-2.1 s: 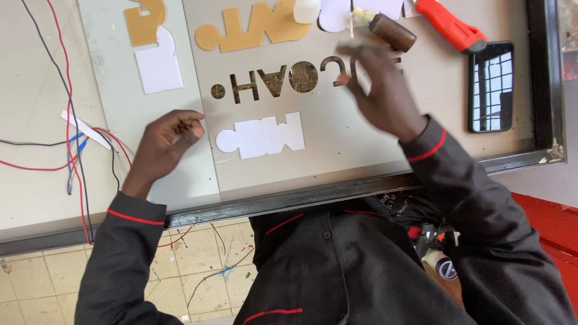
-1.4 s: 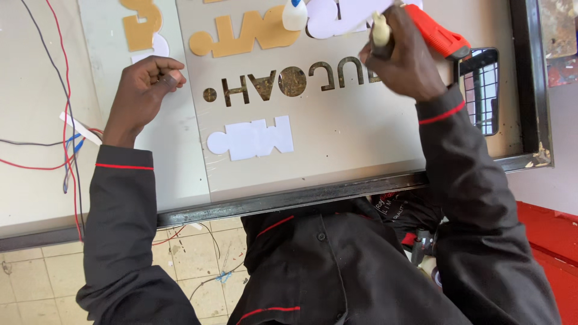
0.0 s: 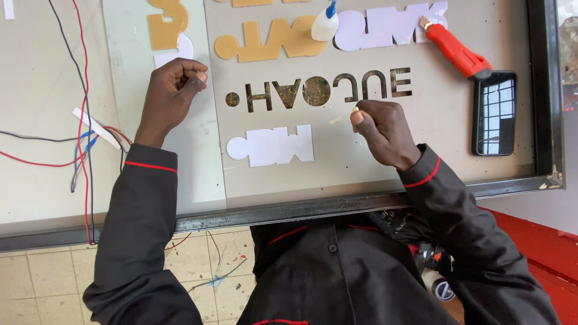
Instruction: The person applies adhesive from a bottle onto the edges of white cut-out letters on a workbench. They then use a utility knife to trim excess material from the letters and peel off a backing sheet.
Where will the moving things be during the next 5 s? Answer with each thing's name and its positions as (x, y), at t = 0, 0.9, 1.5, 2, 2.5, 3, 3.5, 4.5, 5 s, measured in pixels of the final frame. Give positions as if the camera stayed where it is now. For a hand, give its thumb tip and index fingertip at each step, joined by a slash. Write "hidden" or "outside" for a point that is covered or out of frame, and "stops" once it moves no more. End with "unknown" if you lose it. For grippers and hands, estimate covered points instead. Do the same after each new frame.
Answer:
brown spray bottle with cream nozzle: (363, 115) (346, 152) (281, 148) (270, 115) (329, 96) (390, 96) (386, 95) stops
left hand: (202, 76)/(207, 73) (203, 78)/(209, 74) (205, 79)/(208, 76) (201, 77)/(204, 72) (217, 96)/(223, 86) (246, 154)/(245, 135) (241, 155)/(241, 144) (259, 159)/(265, 150) (254, 161)/(266, 154)
right hand: (356, 113)/(363, 133) (327, 147)/(354, 158) (254, 152)/(287, 152) (248, 113)/(283, 123) (315, 91)/(337, 113) (329, 128)/(339, 108) (311, 149)/(307, 143) (317, 156)/(309, 152) (315, 156)/(308, 153)

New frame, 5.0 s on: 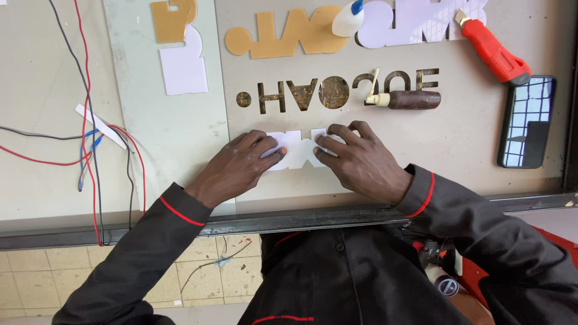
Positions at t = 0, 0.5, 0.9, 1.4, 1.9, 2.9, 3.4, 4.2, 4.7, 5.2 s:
short white letter cut-out with round dot: (293, 150) (286, 149) (278, 150) (285, 145) (285, 142) (288, 153) (290, 151) (299, 155) stops
left hand: (264, 164)/(277, 157) (265, 161)/(274, 158) (268, 159)/(272, 160) (274, 160)/(278, 157) (272, 159)/(269, 151) (269, 158)/(265, 145) (271, 160)/(261, 152) (295, 156)/(304, 142) (281, 170)/(298, 153) (283, 165)/(297, 152)
right hand: (329, 161)/(321, 157) (313, 166)/(305, 165) (279, 161)/(291, 164) (276, 156)/(303, 176) (273, 153)/(300, 174) (295, 146)/(302, 145) (321, 131)/(331, 122) (310, 131)/(325, 124) (310, 126)/(323, 125) (313, 117)/(323, 124)

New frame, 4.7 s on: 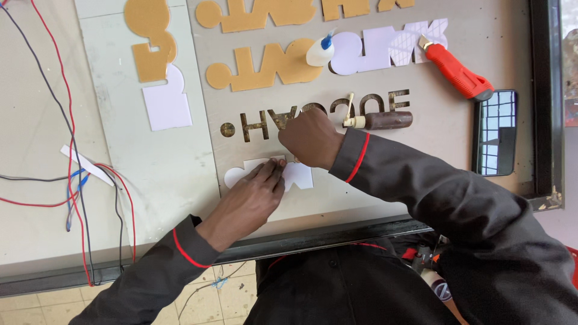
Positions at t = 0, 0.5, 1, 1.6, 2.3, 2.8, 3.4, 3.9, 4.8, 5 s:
brown spray bottle with cream nozzle: (384, 121) (384, 121) (384, 121) (384, 121) (384, 121) (384, 121) (384, 121) (393, 113) (431, 109) (435, 106)
short white letter cut-out with round dot: (282, 176) (285, 175) (286, 177) (261, 206) (252, 188) (258, 204) (268, 193) (297, 191) stops
left hand: (267, 195)/(283, 177) (270, 190)/(282, 176) (278, 184)/(283, 178) (237, 189)/(234, 167) (236, 184)/(232, 178) (236, 189)/(233, 174) (238, 187)/(235, 171) (290, 182)/(288, 151) (359, 156)/(361, 111) (376, 178)/(381, 128)
right hand: (294, 148)/(306, 147) (295, 140)/(305, 147) (294, 146)/(303, 146) (289, 159)/(286, 162) (282, 179)/(276, 177) (290, 175)/(274, 173) (305, 181)/(290, 176) (385, 125)/(390, 107) (412, 118)/(428, 92) (419, 115)/(438, 92)

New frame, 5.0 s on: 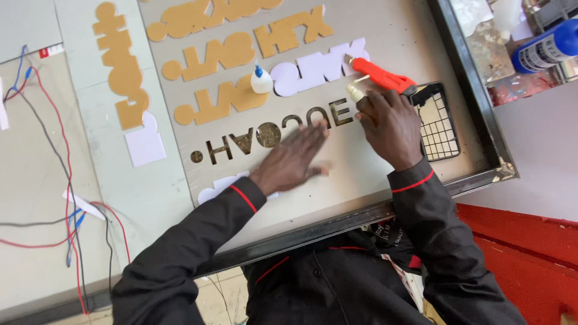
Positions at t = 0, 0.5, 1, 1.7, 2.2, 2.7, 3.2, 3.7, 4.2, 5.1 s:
brown spray bottle with cream nozzle: (367, 107) (361, 111) (362, 121) (362, 121) (362, 121) (362, 121) (362, 121) (362, 121) (348, 112) (370, 123)
short white letter cut-out with round dot: (233, 185) (233, 185) (230, 197) (219, 199) (229, 196) stops
long tan-backed letter cut-out with white end: (125, 79) (125, 79) (125, 79) (125, 79) (125, 79) (125, 79) (125, 79) (125, 79) (118, 85) (88, 82)
left hand: (329, 177)/(327, 134) (262, 214)/(259, 176) (235, 215)/(225, 178) (223, 211)/(216, 178) (220, 211)/(218, 188) (243, 224)/(234, 186) (253, 208)/(250, 160) (164, 142)/(182, 129) (158, 136)/(130, 116) (150, 116)/(146, 97)
right hand: (359, 117)/(368, 95) (356, 119)/(363, 99) (276, 204)/(265, 164) (250, 197)/(235, 172) (268, 196)/(258, 174) (249, 193)/(242, 176) (266, 161)/(261, 146) (263, 160)/(267, 146) (338, 112)/(345, 99) (203, 135)/(199, 118)

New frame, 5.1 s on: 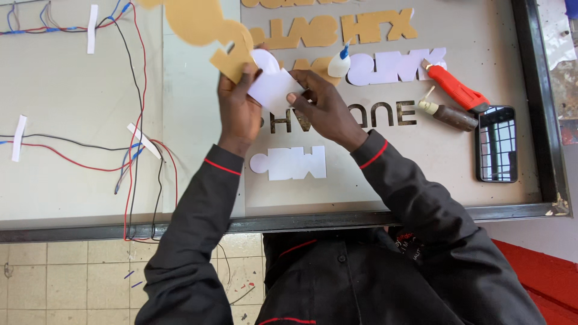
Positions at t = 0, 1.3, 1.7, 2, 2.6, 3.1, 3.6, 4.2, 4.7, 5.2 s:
long tan-backed letter cut-out with white end: (201, 22) (260, 51) (268, 56) (274, 61) (290, 63) (268, 53) (278, 57) (281, 60) (290, 64) (150, 57)
red utility knife: (456, 88) (332, 110) (329, 108) (339, 108) (336, 107) (368, 107) (474, 83) (455, 81) (342, 109) (329, 110)
small scrap of tan backing paper: hidden hidden hidden hidden (317, 79) (340, 65) (522, 20) (472, 22) (322, 93) (210, 43)
left hand: (249, 65)/(248, 47) (273, 77)/(295, 62) (283, 83)/(301, 69) (288, 86)/(303, 74) (298, 87)/(313, 83) (294, 91)/(300, 70) (302, 93)/(308, 82) (304, 96)/(309, 84) (312, 102)/(320, 89) (187, 62)/(183, 51)
right hand: (289, 95)/(285, 80) (334, 127)/(311, 109) (335, 124)/(311, 102) (328, 119)/(312, 101) (337, 120)/(322, 96) (367, 98)/(351, 77) (487, 36)/(482, 54) (446, 52)/(441, 34) (331, 126)/(321, 87) (322, 120)/(311, 87)

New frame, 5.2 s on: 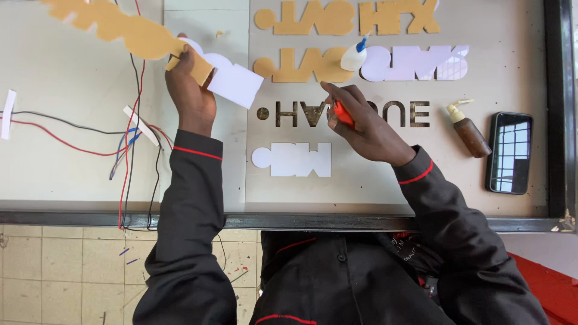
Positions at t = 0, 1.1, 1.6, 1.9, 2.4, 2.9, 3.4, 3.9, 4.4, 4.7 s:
long tan-backed letter cut-out with white end: (149, 40) (270, 47) (236, 33) (234, 34) (240, 35) (255, 42) (263, 67) (263, 55) (251, 55) (249, 57)
red utility knife: (343, 114) (327, 121) (346, 105) (331, 125) (320, 128) (334, 121) (314, 104) (302, 99) (298, 96) (292, 95)
left hand: (189, 47)/(186, 34) (265, 72)/(306, 71) (236, 57)/(278, 50) (235, 55)/(277, 50) (240, 59)/(283, 53) (241, 71)/(293, 59) (281, 110)/(288, 63) (275, 96)/(284, 62) (262, 92)/(273, 57) (258, 93)/(272, 59)
right hand: (332, 121)/(324, 84) (317, 121)/(323, 127) (346, 109)/(343, 77) (332, 122)/(324, 113) (322, 129)/(311, 122) (325, 123)/(326, 124) (295, 114)/(311, 98) (295, 111)/(304, 91) (290, 105)/(294, 81) (286, 108)/(292, 82)

